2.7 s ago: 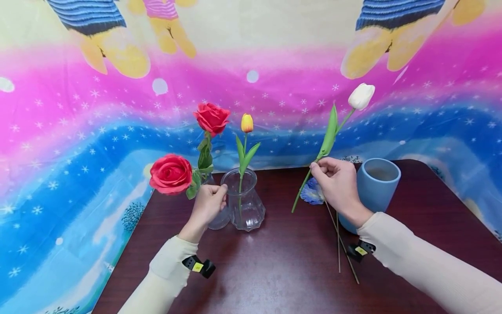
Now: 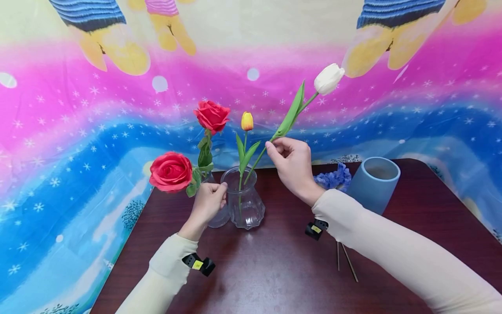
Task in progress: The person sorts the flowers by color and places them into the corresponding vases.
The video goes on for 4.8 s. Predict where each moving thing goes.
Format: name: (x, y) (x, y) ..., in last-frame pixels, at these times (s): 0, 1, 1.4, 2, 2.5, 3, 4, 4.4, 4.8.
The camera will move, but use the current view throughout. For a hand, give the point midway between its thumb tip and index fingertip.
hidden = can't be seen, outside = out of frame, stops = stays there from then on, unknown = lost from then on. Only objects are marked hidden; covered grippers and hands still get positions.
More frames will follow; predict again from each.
white tulip: (291, 121) (271, 138) (267, 142) (257, 148) (253, 151) (251, 160) stops
right hand: (269, 145) (256, 159) (254, 163) (247, 173) (246, 177) (247, 180) (256, 178) (262, 177) (270, 175)

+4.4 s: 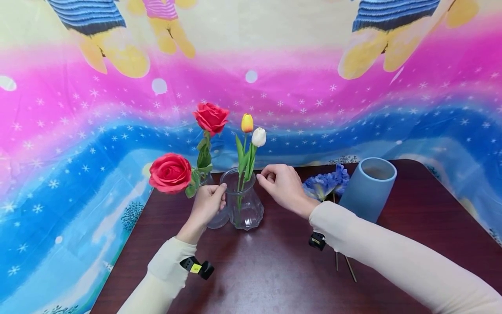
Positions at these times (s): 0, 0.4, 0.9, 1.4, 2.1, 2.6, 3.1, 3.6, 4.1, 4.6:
left hand: (227, 194) (228, 196) (234, 202) (244, 202) (260, 200) (274, 204) (284, 206) (294, 212) (307, 217) (321, 219)
right hand: (261, 178) (269, 175) (282, 168) (305, 158) (345, 143) (368, 146) (376, 155) (381, 160) stops

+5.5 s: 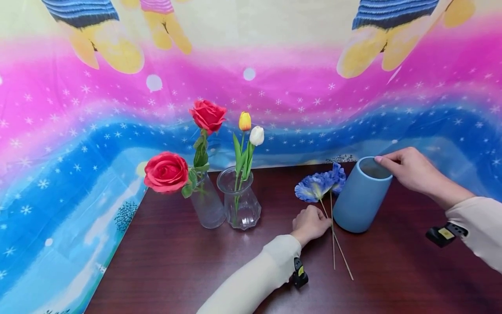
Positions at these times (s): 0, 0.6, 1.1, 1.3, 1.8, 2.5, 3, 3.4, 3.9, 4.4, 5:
blue iris: (336, 181) (336, 181) (332, 181) (331, 181) (330, 175) (322, 160) (317, 147) (313, 140) (307, 134) (301, 129) (303, 108)
left hand: (331, 225) (334, 229) (331, 227) (330, 226) (332, 222) (334, 209) (333, 198) (332, 192) (334, 187) (335, 177) (344, 159)

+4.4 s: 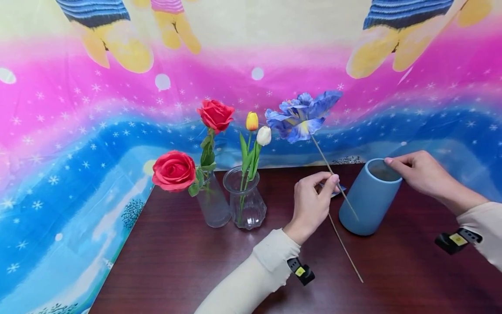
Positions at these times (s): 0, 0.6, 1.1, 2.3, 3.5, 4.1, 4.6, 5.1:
blue iris: (309, 129) (311, 109) (316, 89) (381, 110) (384, 155) stops
left hand: (343, 179) (352, 161) (361, 140) (385, 163) (379, 168) (359, 168) (337, 178) (328, 190)

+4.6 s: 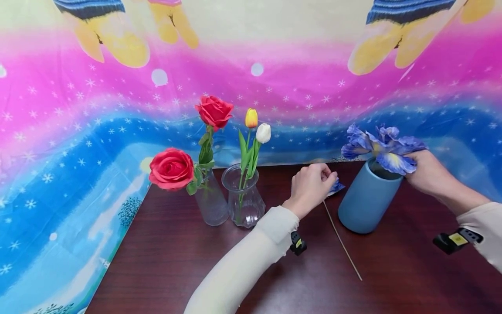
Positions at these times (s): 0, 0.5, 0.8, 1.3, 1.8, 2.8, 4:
blue iris: (334, 188) (334, 188) (334, 188) (334, 188) (319, 190) (315, 186) (311, 160)
left hand: (338, 176) (328, 188) (327, 197) (326, 208) (330, 212) (322, 206) (325, 184)

